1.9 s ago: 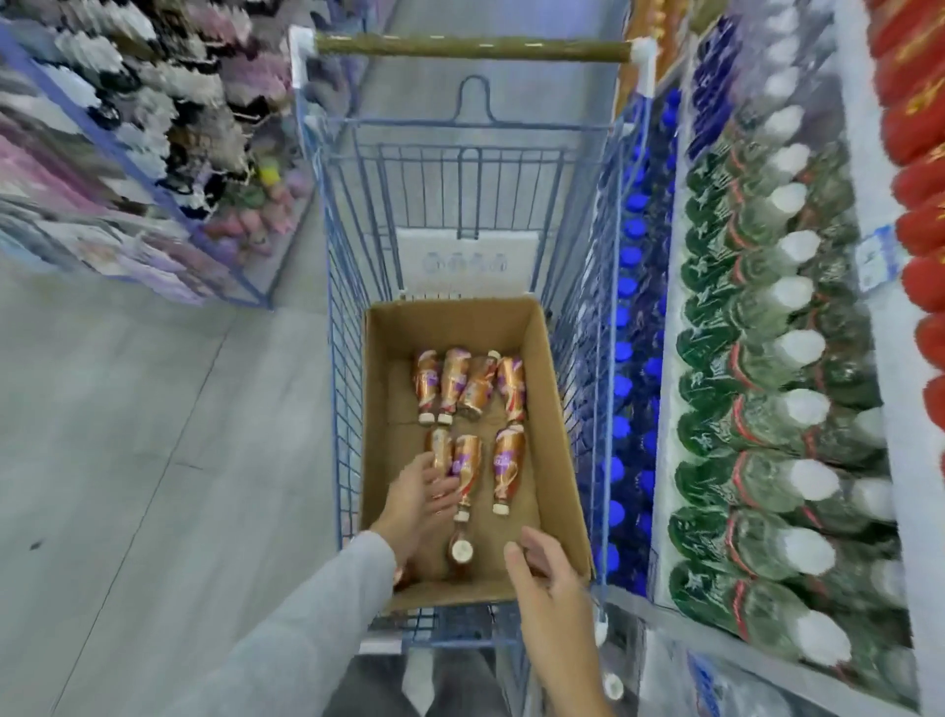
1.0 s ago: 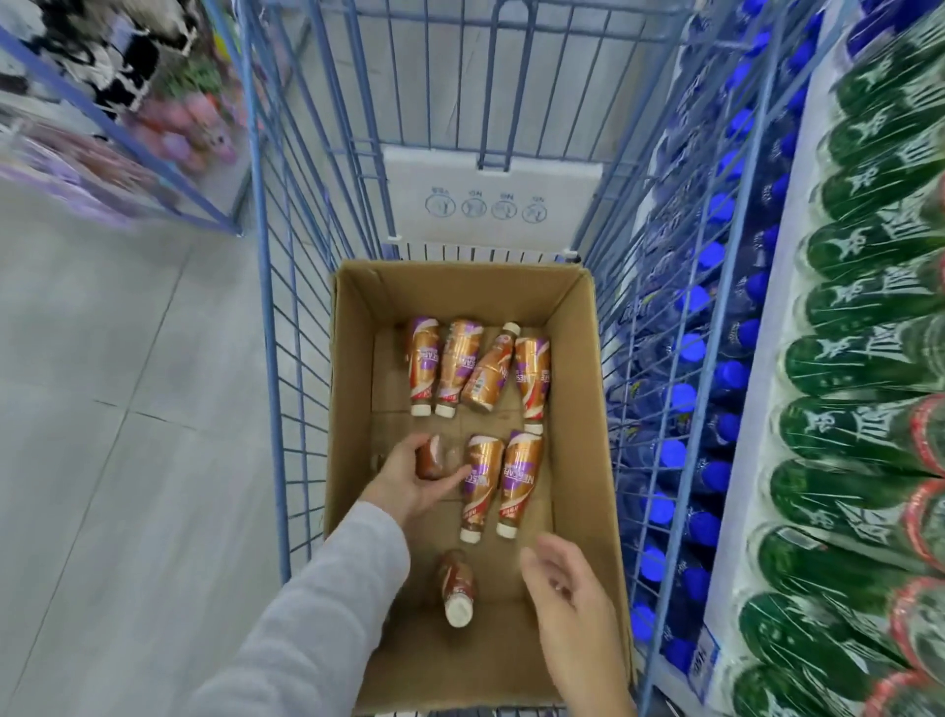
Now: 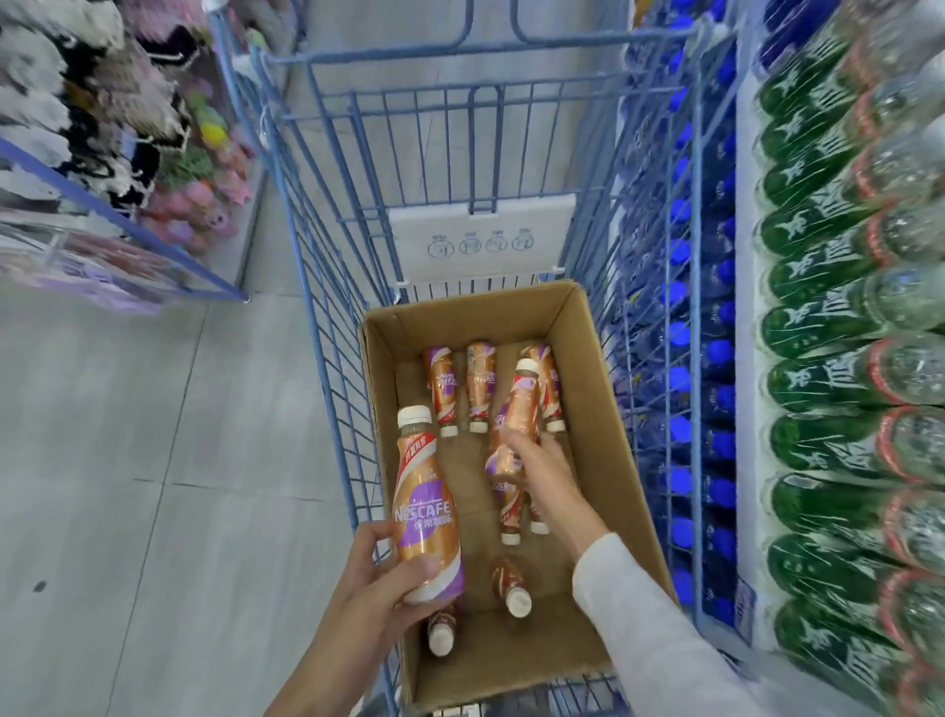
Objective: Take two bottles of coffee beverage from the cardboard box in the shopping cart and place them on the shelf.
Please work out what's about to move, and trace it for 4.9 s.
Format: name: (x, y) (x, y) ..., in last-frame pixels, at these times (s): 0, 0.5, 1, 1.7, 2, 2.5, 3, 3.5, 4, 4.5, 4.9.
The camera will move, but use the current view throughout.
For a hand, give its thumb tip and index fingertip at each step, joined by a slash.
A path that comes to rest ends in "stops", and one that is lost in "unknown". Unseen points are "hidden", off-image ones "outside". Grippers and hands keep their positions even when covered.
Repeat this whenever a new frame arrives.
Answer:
Nescafe coffee bottle with purple label: (425, 507) outside hidden hidden hidden hidden hidden hidden hidden hidden hidden
Nescafe coffee bottle with purple label: (515, 421) outside hidden hidden hidden hidden hidden hidden hidden hidden hidden
left hand: (456, 560)/(423, 527) outside unknown
right hand: (498, 429)/(517, 424) outside unknown

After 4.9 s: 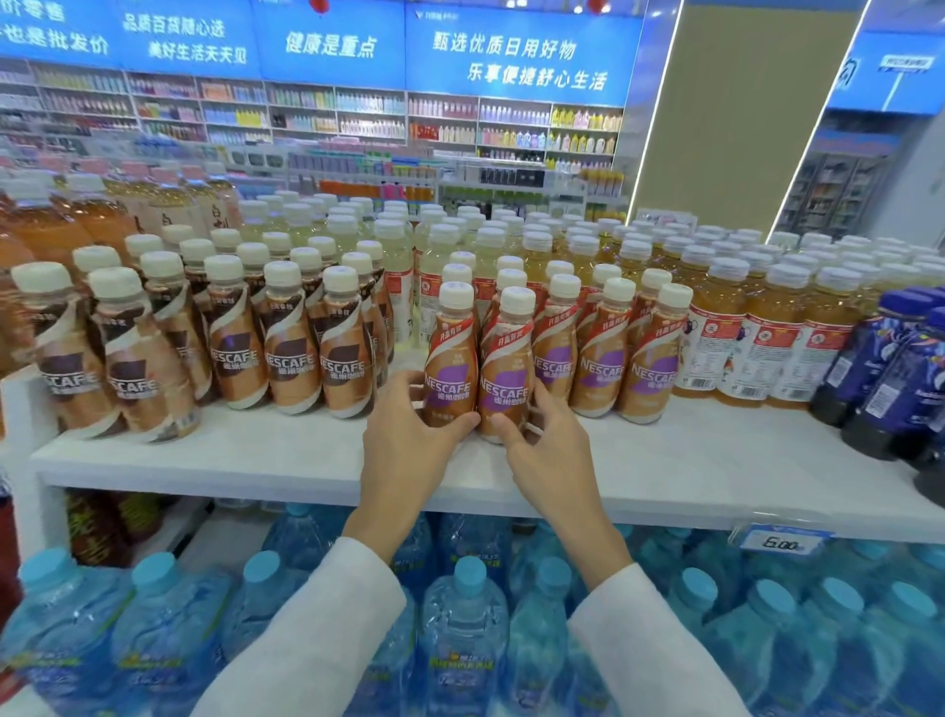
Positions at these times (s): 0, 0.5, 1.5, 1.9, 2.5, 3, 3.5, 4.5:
left hand: (481, 413)/(429, 376) (483, 410)/(429, 373) outside outside outside outside outside unknown
right hand: (493, 412)/(525, 372) (490, 413)/(529, 375) outside outside outside outside outside outside

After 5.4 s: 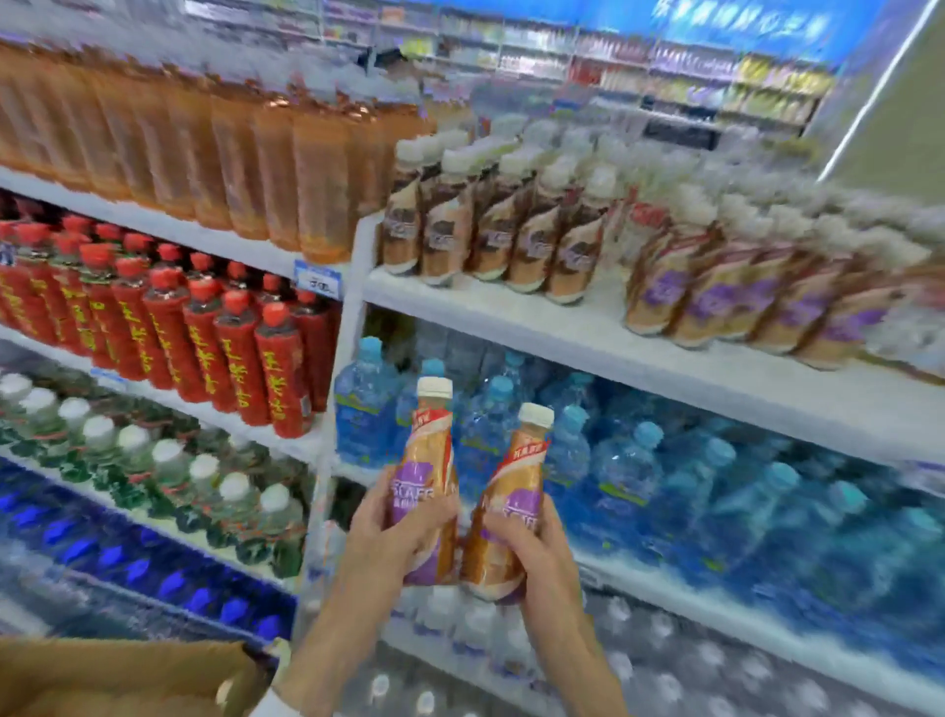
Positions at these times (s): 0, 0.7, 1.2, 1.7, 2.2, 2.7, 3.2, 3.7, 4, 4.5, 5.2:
Nescafe coffee bottle with purple label: (425, 482) (816, 377) (796, 324) (803, 323) (805, 322) (768, 299) stops
Nescafe coffee bottle with purple label: (508, 503) (904, 408) (881, 340) (867, 340) (872, 337) (821, 312) stops
left hand: (483, 513)/(457, 477) (862, 412)/(844, 371) (843, 351)/(790, 304) (815, 378)/(775, 330) (824, 372)/(769, 326) (774, 347)/(740, 317) (772, 344)/(738, 315) (775, 358)/(740, 330) (714, 421)/(685, 395) (404, 647)/(388, 630) outside
right hand: (492, 529)/(502, 502) (882, 423)/(890, 408) (842, 355)/(870, 321) (826, 378)/(865, 351) (826, 378)/(869, 352) (785, 346)/(821, 326) (782, 344)/(821, 325) (795, 375)/(823, 346) (774, 433)/(781, 402) (497, 604)/(486, 566) outside

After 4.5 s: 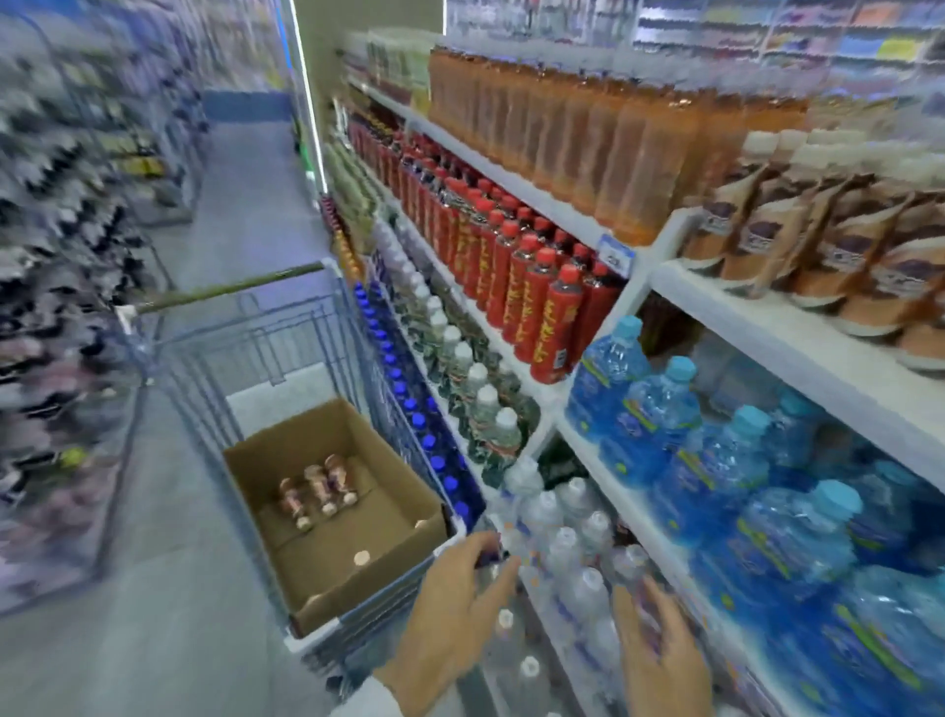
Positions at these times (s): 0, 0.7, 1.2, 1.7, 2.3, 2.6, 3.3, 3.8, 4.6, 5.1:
Nescafe coffee bottle with purple label: (360, 562) (360, 562) (360, 562) (365, 546) (283, 504) (249, 555) (256, 537) (250, 444) (574, 460) outside
Nescafe coffee bottle with purple label: (313, 600) (313, 600) (313, 600) (313, 600) (313, 600) (313, 600) (311, 556) (333, 434) (665, 521) outside
left hand: (521, 554)/(518, 537) (313, 545)/(311, 547) (363, 565)/(362, 550) (379, 537)/(369, 547) (292, 488)/(284, 500) (265, 530)/(258, 560) (264, 518)/(262, 534) (263, 429)/(264, 437) (600, 463)/(604, 469) outside
right hand: (614, 594)/(625, 561) (397, 533)/(402, 524) (400, 500)/(402, 501) (402, 510)/(402, 507) (338, 460)/(342, 462) (341, 565)/(323, 563) (317, 565)/(310, 556) (330, 424)/(334, 432) (676, 508)/(666, 505) outside

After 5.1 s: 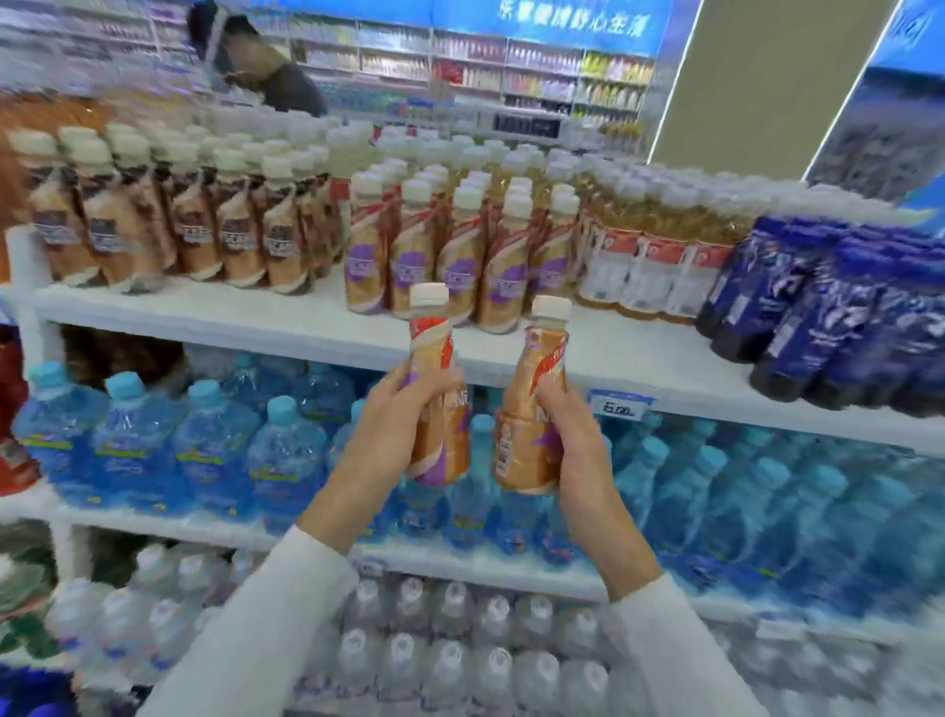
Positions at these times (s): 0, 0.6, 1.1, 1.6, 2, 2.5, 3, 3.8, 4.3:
Nescafe coffee bottle with purple label: (437, 387) (517, 291) (515, 292) (519, 290) (470, 284) (396, 276) (354, 265) (345, 262) (345, 263)
Nescafe coffee bottle with purple label: (533, 396) (600, 298) (596, 298) (580, 299) (555, 280) stops
left hand: (476, 373)/(469, 379) (547, 290)/(521, 271) (526, 341)/(498, 297) (538, 336)/(494, 294) (489, 333)/(444, 296) (418, 324)/(378, 292) (371, 311)/(338, 280) (369, 303)/(329, 276) (371, 309)/(324, 278)
right hand: (539, 371)/(529, 385) (589, 290)/(597, 281) (575, 349)/(598, 305) (548, 345)/(591, 311) (529, 323)/(561, 291) (528, 315)/(565, 285) stops

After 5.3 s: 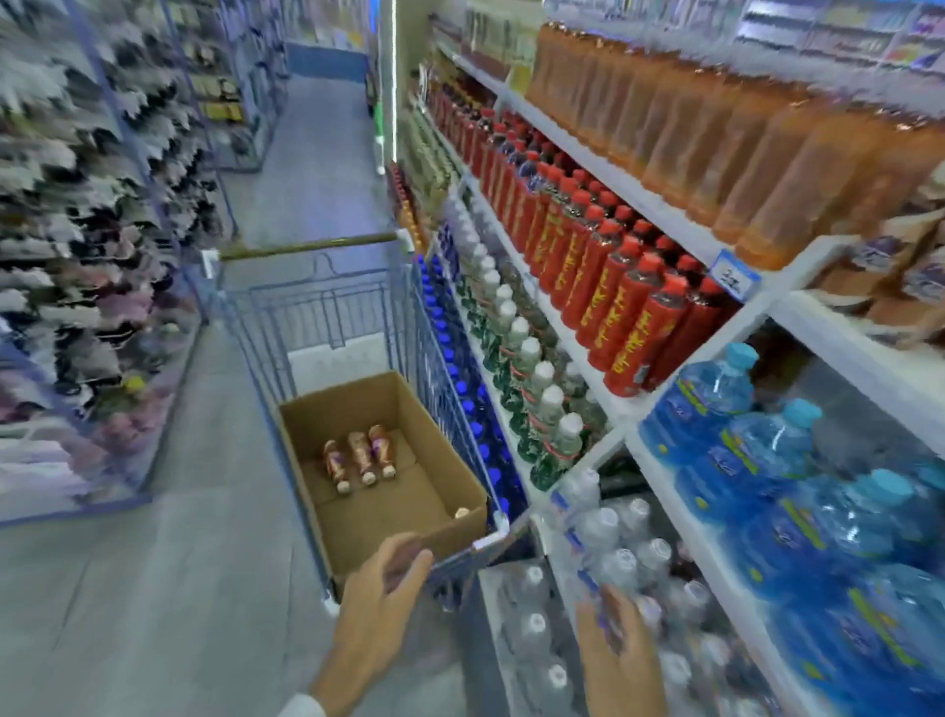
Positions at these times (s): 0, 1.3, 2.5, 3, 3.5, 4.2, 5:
Nescafe coffee bottle with purple label: (461, 514) (461, 514) hidden hidden hidden (424, 386) outside
Nescafe coffee bottle with purple label: (381, 449) (381, 449) (381, 449) hidden hidden (492, 416) outside
left hand: (429, 556)/(429, 541) (444, 539)/(452, 520) unknown
right hand: (577, 598)/(588, 582) (467, 501)/(470, 496) unknown

